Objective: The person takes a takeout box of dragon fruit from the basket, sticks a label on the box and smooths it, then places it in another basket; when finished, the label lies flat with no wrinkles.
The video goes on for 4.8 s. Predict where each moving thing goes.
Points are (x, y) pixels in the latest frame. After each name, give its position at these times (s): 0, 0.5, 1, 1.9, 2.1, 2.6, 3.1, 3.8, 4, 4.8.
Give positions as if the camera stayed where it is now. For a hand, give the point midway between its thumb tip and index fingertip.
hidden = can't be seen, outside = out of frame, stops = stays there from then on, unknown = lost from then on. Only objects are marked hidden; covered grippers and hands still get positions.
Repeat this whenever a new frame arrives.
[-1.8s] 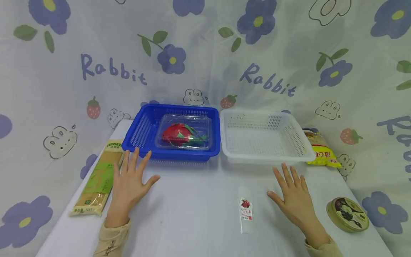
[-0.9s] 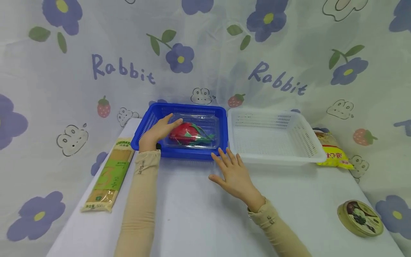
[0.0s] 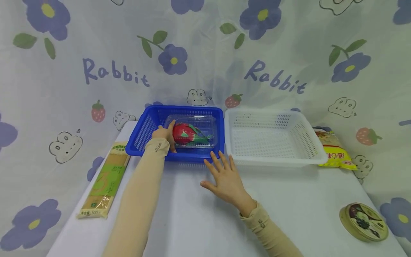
clear plastic box of dragon fruit: (191, 132) (190, 128) (187, 126) (183, 122) (182, 121) (198, 142) (202, 179) (205, 201) (206, 201) (209, 202)
left hand: (170, 135) (167, 128) (169, 119) (163, 117) (161, 121) (172, 151) (180, 203) (176, 206) (178, 204) (181, 205)
right hand: (198, 172) (199, 172) (200, 168) (200, 163) (208, 154) (234, 148) (237, 168) (231, 198) (231, 199) (255, 190)

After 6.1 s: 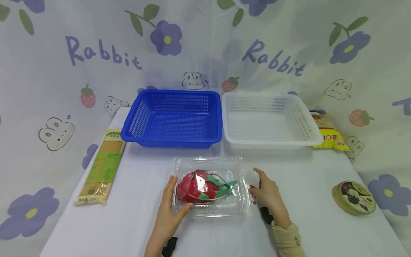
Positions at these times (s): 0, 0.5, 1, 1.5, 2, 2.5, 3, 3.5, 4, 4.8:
red and white fruit label: (253, 194) (263, 179) (248, 185) (230, 203) (232, 211) (239, 210) (229, 203) (219, 196) (209, 186) (213, 174)
white label backing strip: (253, 192) (263, 178) (247, 184) (230, 203) (232, 211) (241, 195) (245, 189) (265, 199) stops
left hand: (180, 191) (182, 190) (187, 190) (221, 189) (228, 194) (235, 206) (237, 213) (218, 196) (205, 183) (208, 170)
right hand: (251, 180) (267, 164) (249, 169) (227, 184) (227, 190) (238, 184) (244, 176) (260, 182) (263, 186) (218, 168)

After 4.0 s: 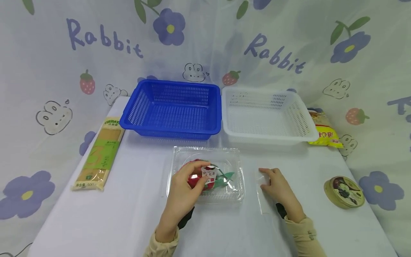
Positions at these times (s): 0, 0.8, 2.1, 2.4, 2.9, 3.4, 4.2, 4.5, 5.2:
red and white fruit label: (209, 176) (213, 164) (209, 172) (210, 172) (207, 173) stops
left hand: (205, 173) (209, 161) (204, 171) (203, 172) (199, 171) (200, 177) (200, 172) (192, 173) (184, 186)
right hand: (259, 179) (218, 159) (206, 170) (210, 170) (208, 192) (206, 178) (206, 172) (214, 172) (229, 180)

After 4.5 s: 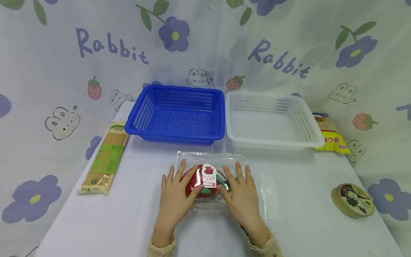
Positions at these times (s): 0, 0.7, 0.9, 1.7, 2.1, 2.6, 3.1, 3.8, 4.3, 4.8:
clear plastic box of dragon fruit: (210, 181) (210, 181) (211, 180) (231, 165) (255, 143) (271, 120) (281, 114) (275, 113) stops
red and white fruit label: (209, 176) (209, 177) (210, 175) (230, 160) (253, 136) (271, 109) (280, 102) stops
left hand: (196, 178) (187, 191) (189, 189) (208, 188) (230, 160) (252, 125) (263, 113) (262, 105) stops
right hand: (217, 178) (233, 186) (231, 190) (252, 184) (276, 161) (291, 129) (299, 120) (290, 130) (282, 136) (281, 136)

